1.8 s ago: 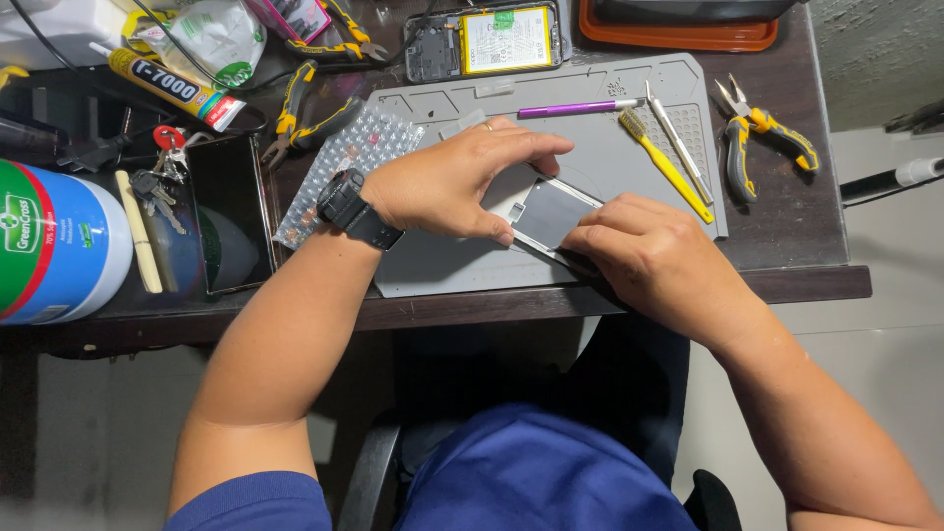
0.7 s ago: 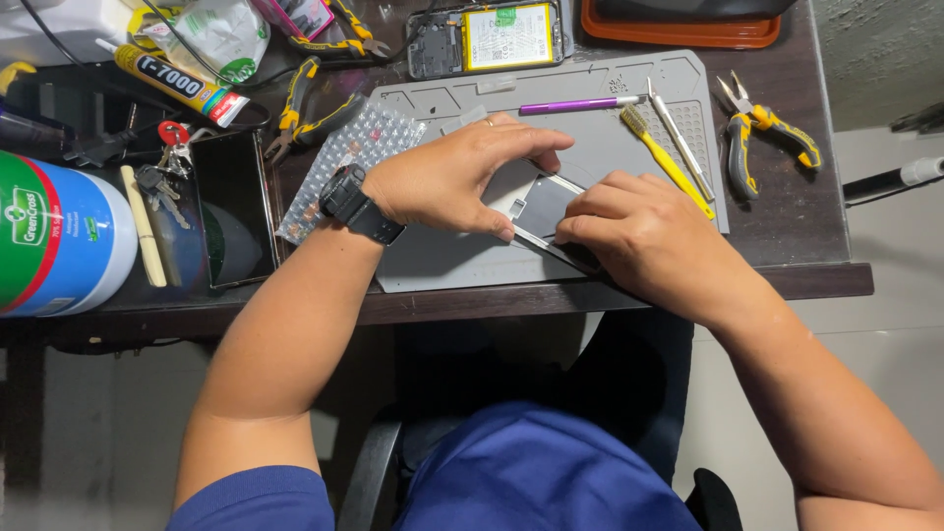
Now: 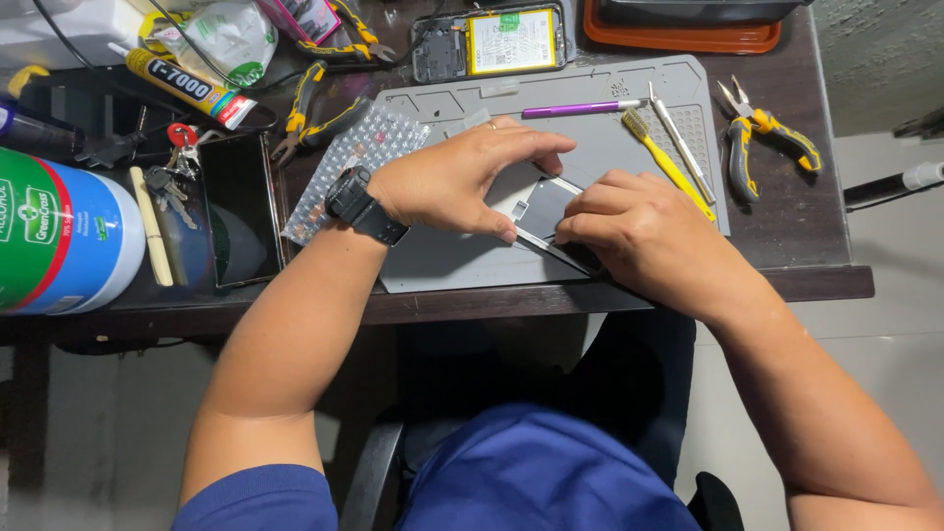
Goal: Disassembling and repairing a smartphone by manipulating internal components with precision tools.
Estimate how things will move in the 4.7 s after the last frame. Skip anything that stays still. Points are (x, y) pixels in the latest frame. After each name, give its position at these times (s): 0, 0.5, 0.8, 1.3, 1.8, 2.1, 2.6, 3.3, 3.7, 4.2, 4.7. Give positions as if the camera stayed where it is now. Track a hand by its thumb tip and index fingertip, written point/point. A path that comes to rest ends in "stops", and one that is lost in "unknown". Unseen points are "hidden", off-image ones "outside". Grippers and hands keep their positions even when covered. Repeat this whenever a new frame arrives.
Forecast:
purple precision knife: (581, 108) (581, 108) (581, 108) (581, 108) (581, 108) (581, 108) (581, 108) (581, 108) (581, 108) (576, 107) (699, 160)
silver tweezers: hidden hidden hidden hidden hidden hidden hidden (561, 184) (562, 168) (590, 159) (620, 149)
left hand: (519, 244)/(572, 146) (516, 244)/(571, 146) (517, 243)/(573, 148) (514, 242)/(573, 149) (514, 241)/(573, 149) (514, 243)/(571, 149) (514, 243)/(569, 150) (534, 244)/(568, 151) (530, 156)/(521, 168) (457, 163)/(467, 147) (510, 244)/(539, 160)
right hand: (575, 228)/(562, 240) (570, 225)/(556, 237) (571, 224)/(555, 235) (564, 223)/(552, 234) (558, 225)/(550, 235) (568, 230)/(556, 237) (564, 232)/(556, 235) (591, 190)/(580, 184) (585, 175)/(584, 164) (598, 115)/(595, 110) (690, 168)/(715, 134)

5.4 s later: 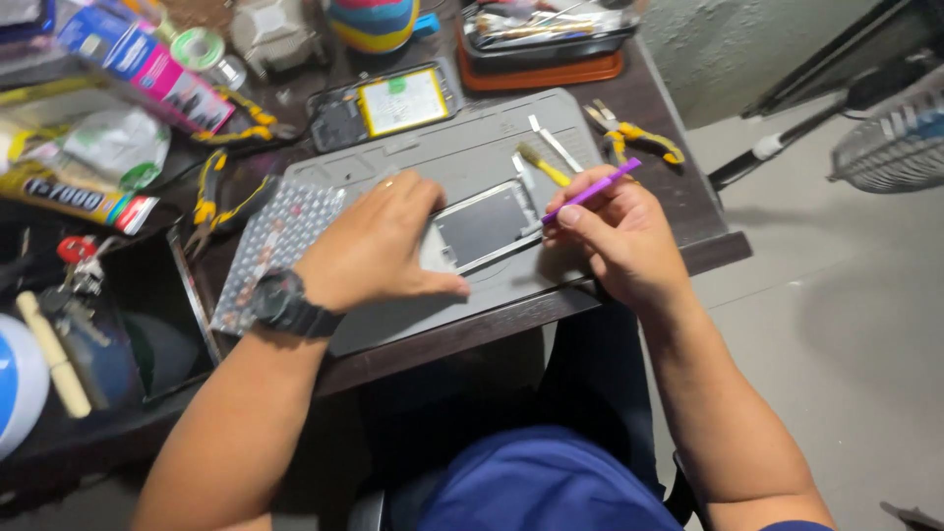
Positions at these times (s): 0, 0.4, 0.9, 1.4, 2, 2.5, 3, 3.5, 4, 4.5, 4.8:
purple precision knife: (587, 193) (553, 208) (548, 212) (547, 212) (544, 211) (545, 211) (543, 214) (538, 217) (536, 217) (534, 218) (527, 220)
left hand: (468, 297)/(436, 213) (466, 313)/(439, 214) stops
right hand: (564, 210)/(569, 190) (534, 218)/(550, 201) (528, 224)/(546, 206) (525, 223)/(545, 206) (525, 224)/(543, 207) (524, 225)/(542, 207) (523, 225)/(541, 208) (522, 230)/(538, 213) (516, 232)/(535, 215) stops

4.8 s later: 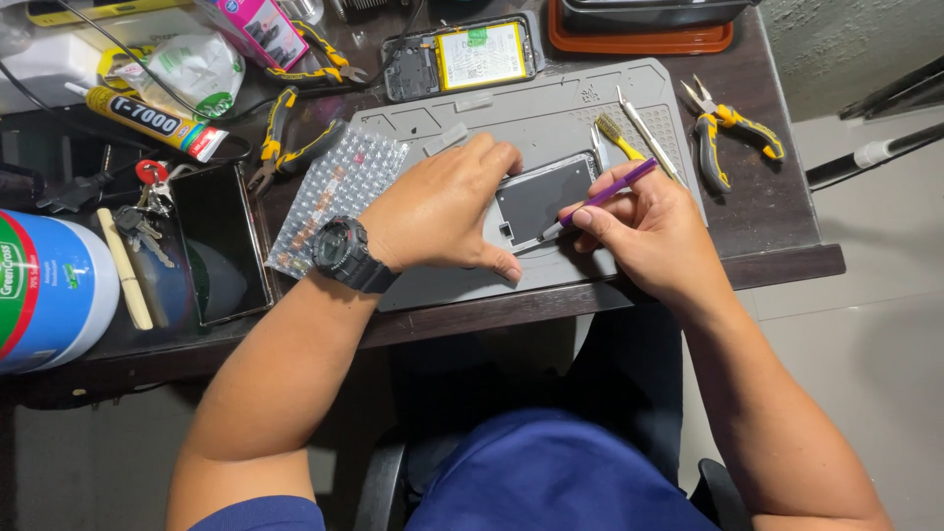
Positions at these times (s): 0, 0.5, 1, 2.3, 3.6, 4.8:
phone frame with dark panel: (528, 205) (530, 205) (529, 205) (523, 219) (506, 190) (514, 225)
purple precision knife: (599, 198) (603, 197) (603, 195) (675, 139) (716, 154) (684, 161)
left hand: (518, 288)/(509, 180) (522, 292)/(511, 176) (520, 291)/(509, 176) (502, 133)/(445, 166) (517, 168)/(519, 147) (480, 275)/(487, 174)
right hand: (578, 212)/(599, 195) (575, 215)/(589, 190) (578, 214)/(592, 194) (640, 144)/(660, 139) (699, 149)/(713, 131) (659, 166)/(669, 139)

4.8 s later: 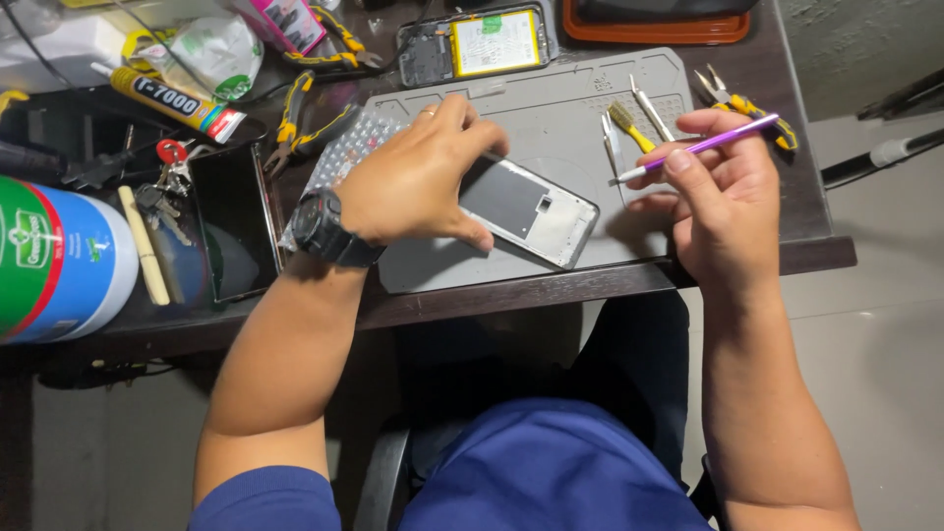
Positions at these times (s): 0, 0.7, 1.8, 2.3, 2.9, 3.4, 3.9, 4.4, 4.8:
phone frame with dark panel: (524, 209) (522, 206) (530, 219) (529, 172) (528, 141) (514, 180) stops
purple precision knife: (696, 148) (633, 180) (700, 166) (709, 163) (684, 168) (707, 147) (638, 165) (632, 170) (632, 171)
left hand: (488, 259)/(498, 159) (499, 269)/(481, 176) (510, 253)/(541, 161) (502, 227)/(516, 136) (503, 185)/(501, 140) (503, 241)/(492, 148) (509, 254)/(494, 155) stops
right hand: (671, 152)/(682, 126) (613, 192)/(623, 169) (680, 170)/(687, 155) (689, 165)/(693, 151) (663, 178)/(669, 160) (674, 148)/(688, 134) (612, 172)/(625, 156) (609, 178)/(625, 161) (608, 179)/(623, 163)

